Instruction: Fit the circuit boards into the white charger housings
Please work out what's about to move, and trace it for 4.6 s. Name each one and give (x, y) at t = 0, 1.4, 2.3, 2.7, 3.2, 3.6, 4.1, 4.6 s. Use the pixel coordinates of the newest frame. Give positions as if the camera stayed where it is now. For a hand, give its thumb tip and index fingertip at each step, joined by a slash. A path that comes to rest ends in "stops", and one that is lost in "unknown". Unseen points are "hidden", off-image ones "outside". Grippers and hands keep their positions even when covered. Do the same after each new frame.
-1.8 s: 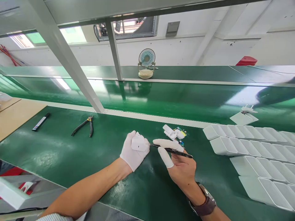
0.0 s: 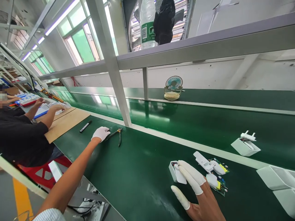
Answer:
white charger with plug cap: (177, 172) (171, 171) (159, 163) (160, 168) (165, 173) (163, 171) (167, 172) (166, 169)
left hand: (111, 130)/(109, 130) (127, 133)/(127, 130) (167, 162)/(171, 153) (170, 169)/(166, 167) (167, 174)/(173, 159) (171, 170)/(173, 157) (171, 174)/(172, 166) (172, 175)/(171, 167)
right hand: (178, 183)/(179, 165) (180, 175)/(184, 156) (185, 174)/(182, 162) (184, 174)/(181, 165) (193, 169)/(188, 162) (181, 177)/(178, 165) (185, 178)/(174, 169) (201, 170)/(195, 162)

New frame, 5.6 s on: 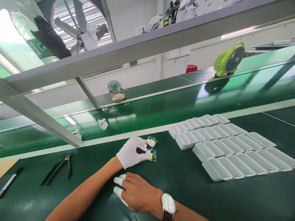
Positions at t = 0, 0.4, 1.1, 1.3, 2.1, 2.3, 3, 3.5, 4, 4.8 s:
white charger housing: (183, 141) (183, 141) (178, 148) (162, 142) (119, 161) (119, 165) (119, 166) (115, 167) (111, 167) (108, 167)
circuit board with plug cap: (151, 155) (151, 155) (151, 155) (151, 155) (146, 161) (146, 161) (132, 157) (129, 161) (129, 165) (127, 166)
left hand: (147, 152)/(146, 141) (139, 145)/(145, 149) (178, 151)/(177, 151) (157, 144)/(156, 145) (119, 168)/(118, 170) (121, 173)/(119, 164) (124, 172)/(121, 153) (123, 170)/(117, 151) (121, 169)/(118, 152) (121, 169)/(122, 157)
right hand: (121, 195)/(121, 192) (119, 196)/(118, 191) (125, 186)/(127, 188) (124, 184)/(123, 182) (154, 166)/(149, 157) (148, 169)/(142, 157) (132, 163)/(123, 150) (130, 166)/(121, 156) (129, 170)/(118, 161) (128, 169)/(117, 158)

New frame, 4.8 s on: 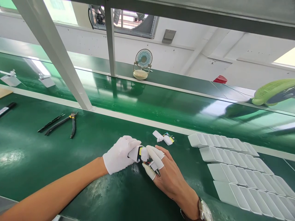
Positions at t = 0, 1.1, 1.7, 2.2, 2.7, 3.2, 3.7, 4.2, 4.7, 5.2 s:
white charger housing: (135, 153) (129, 144) (129, 144) (129, 144) (133, 144) (137, 148) (133, 149) (132, 153) stops
circuit board with plug cap: (143, 154) (146, 154) (145, 156) (144, 157) (148, 149) (150, 150) (146, 152) (141, 155) stops
left hand: (133, 153)/(141, 144) (136, 159)/(134, 134) (138, 160)/(138, 153) (138, 161)/(138, 156) (133, 155)/(134, 133) (134, 156)/(136, 137) (128, 153)/(138, 137) (127, 156)/(138, 142) (128, 156)/(139, 144) (129, 157)/(140, 144)
right hand: (149, 160)/(144, 147) (153, 163)/(157, 147) (152, 166)/(155, 151) (151, 165)/(153, 151) (152, 158)/(158, 143) (152, 157)/(156, 142) (150, 161)/(151, 147) (147, 163)/(145, 149) (146, 163)/(144, 148) (146, 162)/(143, 147)

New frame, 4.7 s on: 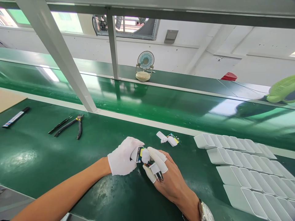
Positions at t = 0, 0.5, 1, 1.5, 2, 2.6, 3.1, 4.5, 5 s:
white charger housing: (136, 154) (136, 155) (136, 154) (134, 154) (134, 154) (134, 155) (138, 150) (126, 157) (135, 156)
circuit board with plug cap: (143, 155) (143, 155) (143, 155) (142, 155) (143, 155) (142, 155) (142, 149) hidden hidden
left hand: (132, 157)/(142, 145) (132, 158)/(143, 145) (133, 159)/(143, 146) (132, 159)/(142, 145) (132, 159)/(143, 145) (133, 160)/(143, 146) (140, 156)/(141, 149) (133, 138)/(136, 133) (137, 150)/(136, 132)
right hand: (149, 164)/(147, 149) (149, 163)/(146, 148) (149, 164)/(146, 149) (149, 164)/(147, 148) (149, 163)/(146, 148) (147, 164)/(146, 148) (146, 164)/(147, 147) (139, 159)/(132, 151) (144, 150)/(141, 142)

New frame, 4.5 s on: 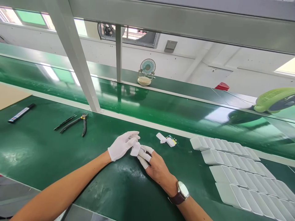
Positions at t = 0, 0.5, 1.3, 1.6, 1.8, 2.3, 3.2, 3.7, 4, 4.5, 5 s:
white charger housing: (136, 149) (145, 147) (146, 143) (149, 146) (150, 145) (140, 123) (156, 112) stops
white charger housing: (196, 143) (196, 143) (196, 143) (196, 143) (196, 143) (196, 143) (196, 143) (192, 139) (164, 121) (137, 136) (135, 136)
circuit board with plug cap: (171, 141) (171, 141) (171, 141) (171, 141) (171, 141) (171, 141) (171, 141) (171, 141) (171, 141) (167, 140) (162, 143)
left hand: (137, 137)/(139, 133) (140, 148)/(139, 132) (145, 156)/(145, 139) (141, 152)/(140, 138) (140, 151)/(138, 145) (132, 123)/(127, 121) (172, 130)/(169, 126) (201, 150)/(202, 148) (171, 129)/(168, 128) (140, 142)/(138, 142) (138, 145)/(137, 127)
right hand: (141, 156)/(135, 148) (147, 148)/(143, 141) (148, 145)/(141, 142) (149, 151)/(144, 144) (147, 153)/(142, 146) (145, 158)/(140, 150) (138, 163)/(139, 158) (139, 162)/(141, 160) (146, 155)/(147, 155) (173, 140)/(169, 138) (162, 149)/(162, 136)

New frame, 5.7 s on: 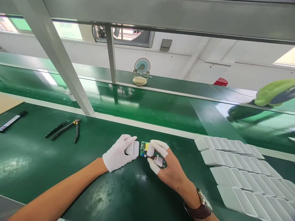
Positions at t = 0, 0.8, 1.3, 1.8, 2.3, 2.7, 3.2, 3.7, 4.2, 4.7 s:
circuit board with plug cap: (147, 149) (142, 153) (141, 153) (141, 153) (141, 154) (139, 151) hidden hidden hidden hidden
left hand: (133, 153)/(136, 137) (135, 156)/(138, 142) (135, 158)/(138, 143) (134, 157)/(138, 142) (137, 158)/(139, 146) (135, 153)/(136, 147) (134, 153)/(135, 136) (134, 152)/(135, 135) (133, 150)/(135, 135) (133, 150)/(136, 137)
right hand: (153, 157)/(149, 143) (148, 160)/(144, 147) (146, 160)/(142, 148) (146, 161)/(143, 147) (145, 162)/(144, 148) (145, 158)/(138, 148) (141, 158)/(134, 150) (138, 160)/(131, 152) (138, 159)/(131, 151) (138, 160)/(135, 151)

